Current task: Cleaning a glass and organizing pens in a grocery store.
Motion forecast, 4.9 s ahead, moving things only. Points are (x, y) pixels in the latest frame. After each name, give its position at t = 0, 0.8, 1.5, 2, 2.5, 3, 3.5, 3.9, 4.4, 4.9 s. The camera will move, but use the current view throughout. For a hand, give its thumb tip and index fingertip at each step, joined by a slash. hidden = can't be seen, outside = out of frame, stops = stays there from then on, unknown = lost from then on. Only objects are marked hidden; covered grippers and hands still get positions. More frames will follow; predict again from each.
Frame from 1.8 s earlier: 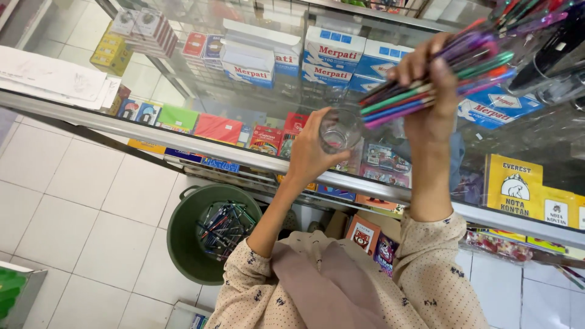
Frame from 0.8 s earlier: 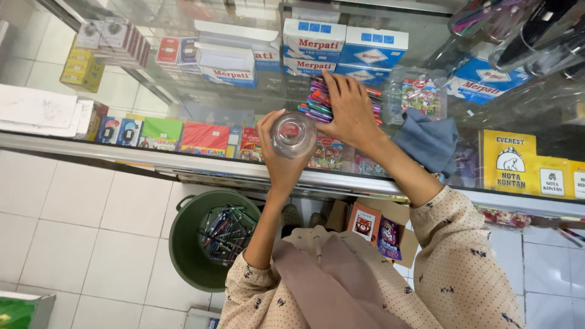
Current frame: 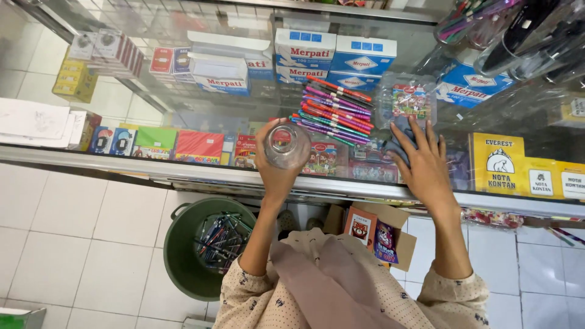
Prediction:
clear drinking glass: (287, 145) (292, 147) (326, 161) (342, 142) (377, 128) (390, 132) (355, 146) (324, 155) (339, 170) (335, 179)
blue-gray cloth: (407, 142) (411, 147) (411, 147) (426, 138) (376, 120) (386, 138) (354, 152) (382, 175) (355, 180) (351, 194)
left hand: (310, 146)/(277, 121) (309, 147)/(286, 120) (342, 162)/(328, 132) (350, 153)/(342, 114) (379, 133)/(400, 116) (372, 162)/(356, 111) (367, 163)/(368, 123) (350, 176)/(330, 128) (346, 189)/(341, 145) (347, 200)/(333, 151)
right hand: (387, 160)/(394, 125) (353, 273)/(319, 239) (328, 272)/(308, 262) (422, 145)/(428, 124) (364, 147)/(369, 136) (386, 136)/(390, 109) (368, 152)/(359, 137) (405, 172)/(400, 152) (330, 189)/(342, 172) (342, 202)/(351, 164)

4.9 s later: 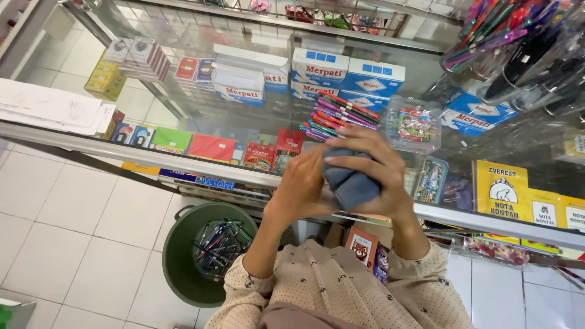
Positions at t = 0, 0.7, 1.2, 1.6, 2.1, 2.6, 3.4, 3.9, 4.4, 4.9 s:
clear drinking glass: (336, 174) (323, 153) (306, 133) (330, 145) (358, 153) (350, 150) (324, 145) (342, 153) (295, 146) (293, 144)
blue-gray cloth: (351, 179) (364, 148) (396, 172) (374, 158) (353, 152) (355, 162) (418, 160) (436, 159) stops
left hand: (347, 196)/(336, 147) (310, 147)/(309, 115) (287, 130)/(315, 124) (312, 133)/(334, 130) (368, 156)/(336, 131) (357, 156)/(329, 128) (322, 141)/(312, 129) (353, 184)/(324, 126) (315, 164)/(282, 125) (311, 160)/(279, 123)
right hand: (342, 187)/(352, 155) (395, 165)/(366, 132) (415, 169)/(404, 153) (380, 164)/(383, 147) (351, 169)/(363, 150) (371, 163)/(359, 153) (387, 158)/(416, 125) (355, 141)/(347, 129) (335, 147)/(361, 99) (334, 151)/(344, 109)

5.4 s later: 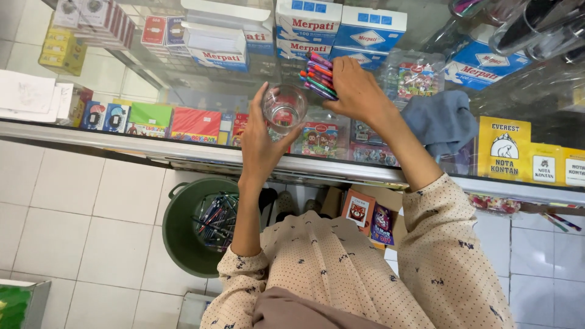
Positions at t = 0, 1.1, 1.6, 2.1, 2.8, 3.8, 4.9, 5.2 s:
clear drinking glass: (284, 109) (285, 105) (285, 105) (285, 105) (285, 105) hidden (287, 110) (291, 119)
bunch of colorful pens: (327, 78) (417, 102) (401, 114) (409, 110) (404, 108) (282, 87) (286, 90) (299, 98)
left hand: (306, 128)/(264, 83) (408, 137)/(396, 89) (415, 131)/(410, 88) (409, 122)/(423, 107) (406, 130)/(385, 96) (309, 79)/(277, 70) (268, 86)/(250, 70) (310, 135)/(277, 99)
right hand: (325, 105)/(337, 71) (363, 132)/(376, 118) (357, 137)/(369, 118) (356, 141)/(376, 118) (353, 138)/(366, 122) (273, 106)/(284, 80) (294, 103)/(311, 70) (325, 121)/(355, 75)

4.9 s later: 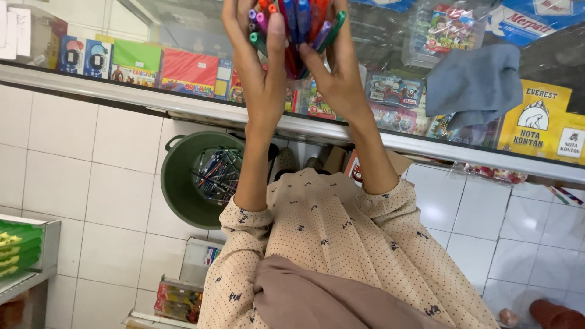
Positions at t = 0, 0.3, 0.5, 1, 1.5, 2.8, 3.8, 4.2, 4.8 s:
clear drinking glass: (294, 57) (300, 68) (326, 56) outside outside hidden hidden hidden hidden
bunch of colorful pens: (294, 27) (299, 37) (330, 17) outside outside hidden hidden hidden hidden
blue-gray cloth: (473, 86) (473, 86) (473, 86) (526, 42) outside outside (275, 149) (282, 85) hidden
left hand: (270, 23)/outside (322, 90)/(282, 42) (348, 73)/(323, 26) outside outside outside (252, 177)/(249, 163) (83, 259)/(78, 253) (186, 224)/(187, 222)
right hand: (304, 47)/(328, 0) (342, 72)/(388, 8) (415, 91)/(486, 23) (546, 43)/(553, 16) (555, 17)/outside outside (245, 182)/(237, 156) (259, 94)/(293, 93) (224, 201)/(213, 199)

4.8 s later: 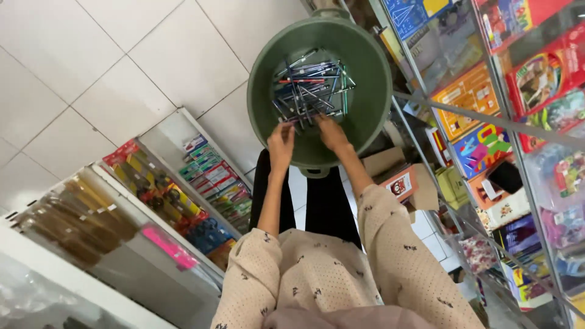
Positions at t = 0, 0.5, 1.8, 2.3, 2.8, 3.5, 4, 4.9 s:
pink pen: hidden hidden (290, 111) (293, 112) (295, 114) (319, 160) (316, 116) (313, 117)
purple pen: hidden hidden hidden hidden (349, 124) (323, 143) (385, 129) (320, 125)
left hand: (292, 125)/(291, 123) (299, 128)/(299, 124) (292, 115)/(299, 116) (294, 117)/(300, 119) (296, 120)/(301, 121) (316, 126)/(338, 157) (318, 124)/(323, 126) (313, 126)/(320, 134)
right hand: (325, 128)/(313, 115) (322, 113)/(321, 111) (339, 109)/(333, 99) (341, 113)/(334, 103) (360, 131)/(364, 130) (346, 142)/(339, 132) (393, 135)/(396, 124) (358, 106)/(363, 97)

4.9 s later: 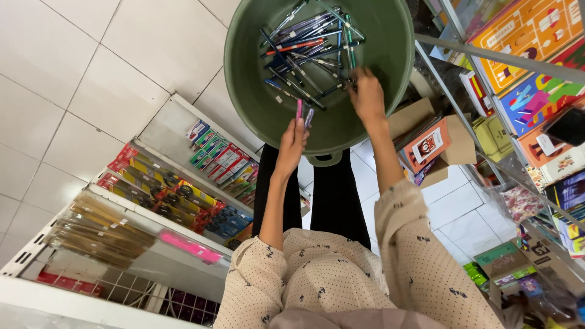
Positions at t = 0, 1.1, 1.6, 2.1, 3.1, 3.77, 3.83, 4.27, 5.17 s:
pink pen: (299, 111) (255, 107) (258, 107) (255, 106) (245, 106) (245, 104) (244, 104) (259, 101) (258, 101)
purple pen: (309, 118) (261, 108) (264, 110) (260, 109) (252, 109) (252, 106) (251, 107) (265, 102) (264, 102)
dark blue pen: hidden hidden hidden hidden (332, 22) (344, 41) (352, 36) hidden hidden
left hand: (301, 122)/(311, 128) (264, 116)/(278, 121) (262, 117)/(279, 128) (258, 116)/(277, 127) (251, 115)/(269, 126) (250, 114)/(268, 125) (250, 114)/(268, 125) (265, 112)/(279, 118) (264, 111)/(279, 118)
right hand: (348, 86)/(352, 74) (308, 122)/(309, 115) (335, 81)/(338, 62) (332, 84)/(327, 68) (338, 36)/(340, 22) (341, 48)/(347, 36) (345, 46)/(354, 36) (324, 55)/(321, 43) (337, 57)/(326, 45)

